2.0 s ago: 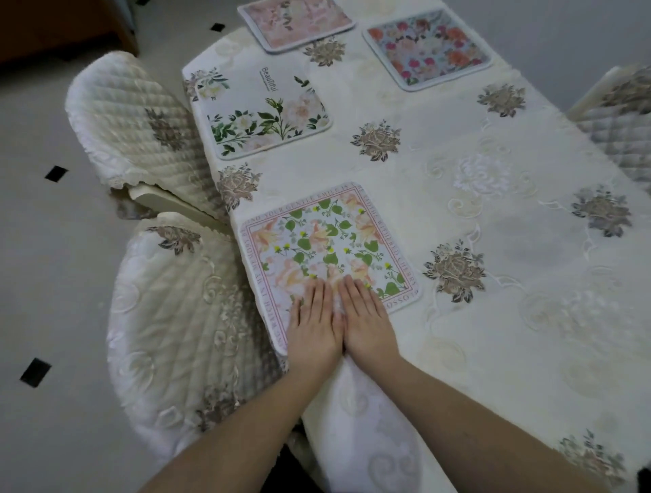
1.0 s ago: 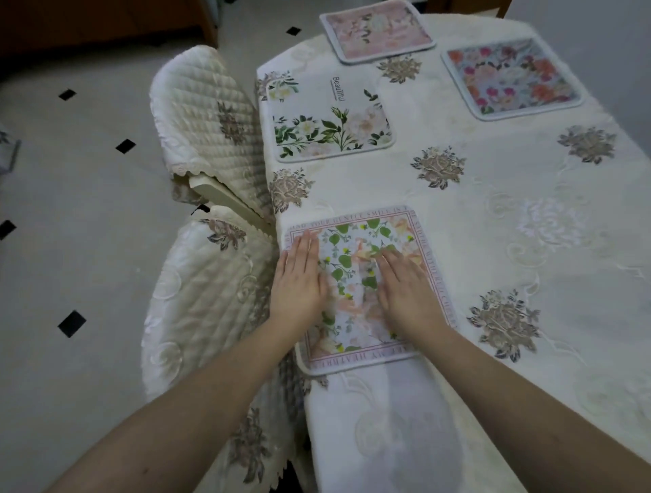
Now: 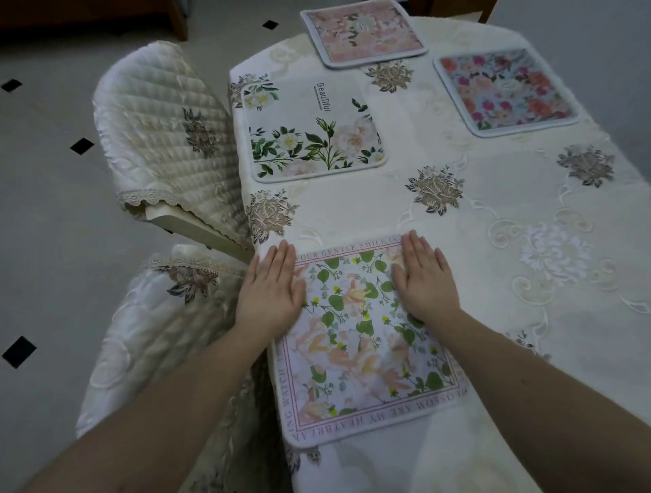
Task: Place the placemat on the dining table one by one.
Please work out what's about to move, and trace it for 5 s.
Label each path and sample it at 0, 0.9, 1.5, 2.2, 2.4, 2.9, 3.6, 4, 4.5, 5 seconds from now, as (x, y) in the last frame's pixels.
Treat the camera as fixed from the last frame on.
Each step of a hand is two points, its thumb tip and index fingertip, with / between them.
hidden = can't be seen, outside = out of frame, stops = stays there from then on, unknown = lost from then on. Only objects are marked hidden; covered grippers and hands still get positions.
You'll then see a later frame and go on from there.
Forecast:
left hand: (300, 276)/(288, 243) (312, 336)/(301, 300) (339, 407)/(327, 362) (346, 492)/(317, 422) outside/(312, 465) outside outside outside outside outside
right hand: (398, 264)/(407, 237) (424, 320)/(432, 290) (412, 386)/(415, 347) outside/(434, 435) outside/(431, 455) outside outside outside outside outside

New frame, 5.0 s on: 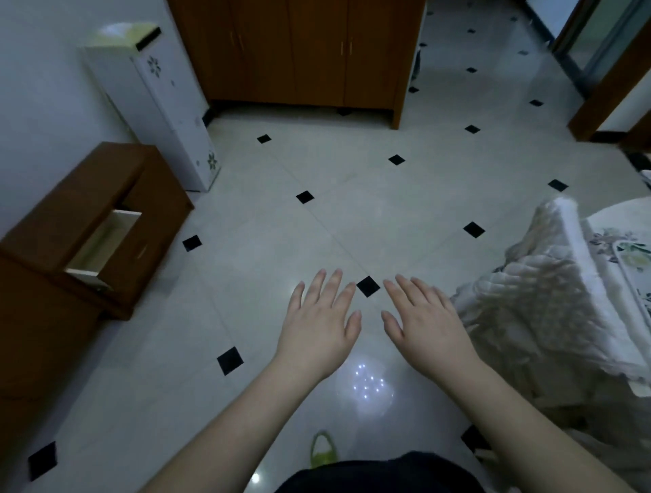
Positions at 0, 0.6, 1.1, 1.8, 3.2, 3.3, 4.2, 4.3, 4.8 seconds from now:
left hand: (354, 312)/(346, 291) (392, 181)/(385, 176) (428, 108)/(422, 109) (475, 54)/(480, 59) outside outside outside outside outside
right hand: (388, 314)/(394, 292) (420, 198)/(426, 201) (453, 132)/(459, 134) (482, 80)/(491, 91) outside outside outside outside outside

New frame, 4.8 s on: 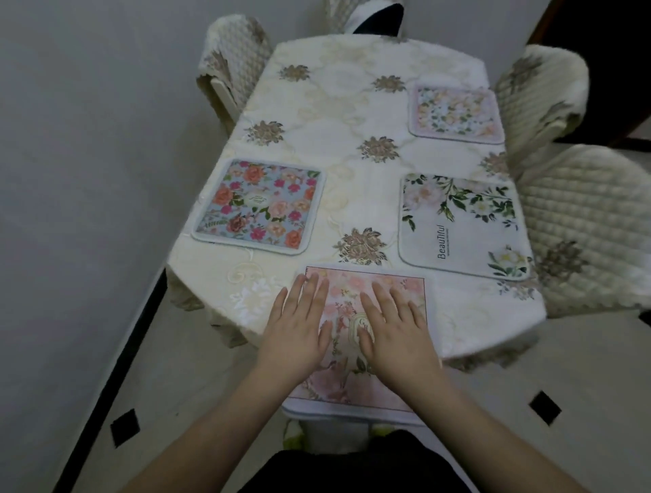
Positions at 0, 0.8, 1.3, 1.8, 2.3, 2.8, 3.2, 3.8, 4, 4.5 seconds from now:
pink floral placemat with white border: (356, 327) (356, 327) (356, 327) (356, 327) (356, 327) (362, 332) (364, 331) (374, 325) (370, 315) (307, 315)
left hand: (328, 322)/(320, 286) (339, 340)/(335, 306) (322, 347)/(323, 318) (321, 345)/(316, 315) (301, 322)/(288, 303) (294, 324)/(284, 304) (306, 329)/(304, 307) (317, 327)/(298, 294) (308, 317)/(290, 289) (233, 344)/(205, 314)
right hand: (365, 331)/(369, 304) (391, 357)/(396, 334) (399, 357)/(411, 328) (398, 352)/(421, 322) (396, 355)/(423, 318) (417, 344)/(436, 310) (424, 346)/(448, 318) (444, 328)/(455, 292) (442, 314)/(451, 278) (380, 303)/(387, 252)

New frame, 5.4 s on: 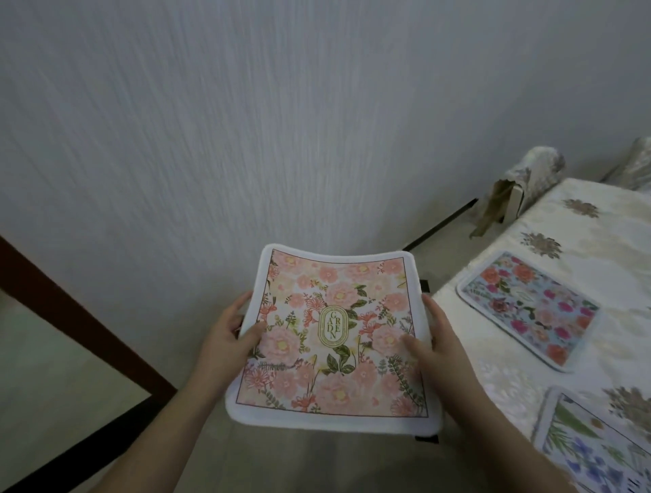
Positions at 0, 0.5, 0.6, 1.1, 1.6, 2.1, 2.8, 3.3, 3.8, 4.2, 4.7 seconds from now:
pink floral placemat with white border: (333, 326) (350, 258) (358, 245) (388, 209) (411, 164) (457, 141) (537, 100) (591, 94) outside outside (643, 198)
left hand: (265, 322)/(257, 291) (297, 248)/(289, 224) (309, 234)/(302, 211) (346, 194)/(343, 177) (377, 143)/(379, 129) (425, 119)/(430, 107) (505, 77)/(513, 68) (563, 69)/(576, 62) (642, 88)/outside outside outside
right hand: (404, 335)/(415, 296) (408, 268)/(419, 239) (412, 255)/(426, 229) (434, 218)/(449, 198) (451, 178)/(468, 165) (496, 155)/(512, 143) (576, 115)/(594, 105) (622, 104)/(643, 95) outside outside (626, 205)/(646, 211)

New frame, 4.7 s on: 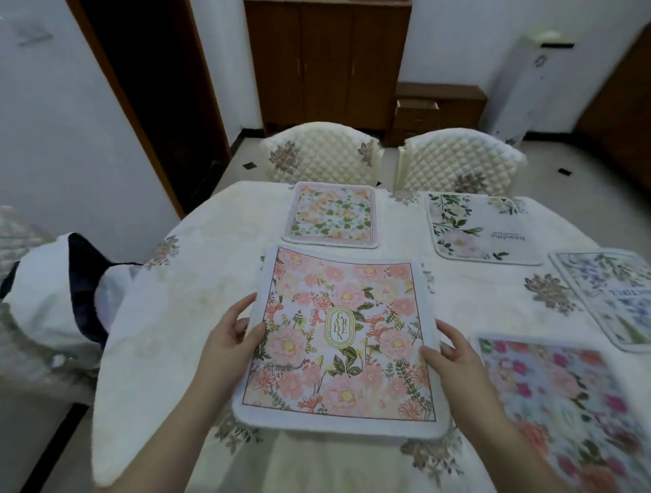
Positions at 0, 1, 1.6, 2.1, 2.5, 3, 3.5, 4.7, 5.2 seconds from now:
pink floral placemat with white border: (340, 326) (318, 394) stops
left hand: (264, 322)/(260, 293) (245, 392)/(246, 378) (243, 405)/(247, 393) (283, 368)/(284, 359) (315, 349)/(314, 330) (294, 353)/(293, 324) (287, 348)/(284, 324) (263, 395)/(268, 363) (304, 424)/(300, 389)
right hand: (421, 347)/(426, 320) (392, 424)/(391, 412) (395, 432)/(392, 419) (374, 372)/(374, 355) (325, 355)/(328, 335) (361, 354)/(368, 330) (363, 344)/(371, 330) (371, 395)/(380, 368) (317, 422)/(325, 397)

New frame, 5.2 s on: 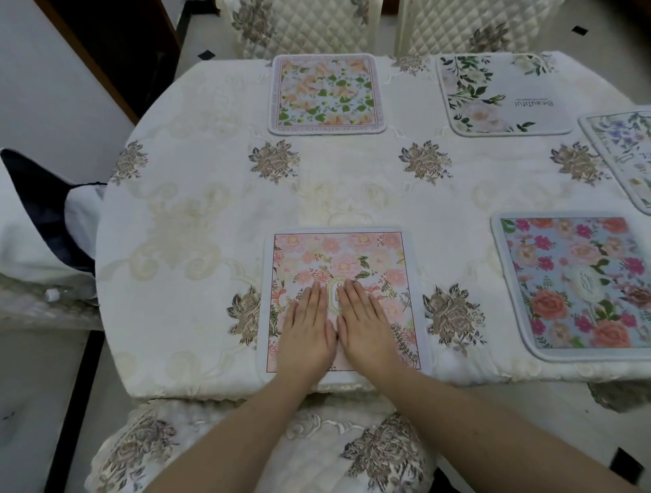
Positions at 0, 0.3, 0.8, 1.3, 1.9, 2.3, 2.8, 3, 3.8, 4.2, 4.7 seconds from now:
left hand: (329, 320)/(319, 289) (319, 329)/(317, 294) (317, 333)/(312, 298) (305, 357)/(305, 314) (266, 352)/(263, 328) (302, 348)/(299, 330) (428, 371)/(407, 322) (523, 375)/(489, 322) outside outside outside
right hand: (341, 317)/(346, 293) (368, 322)/(370, 292) (364, 332)/(366, 296) (373, 356)/(373, 314) (410, 347)/(414, 323) (420, 344)/(424, 315) (480, 372)/(484, 343) (568, 398)/(550, 352) outside outside outside

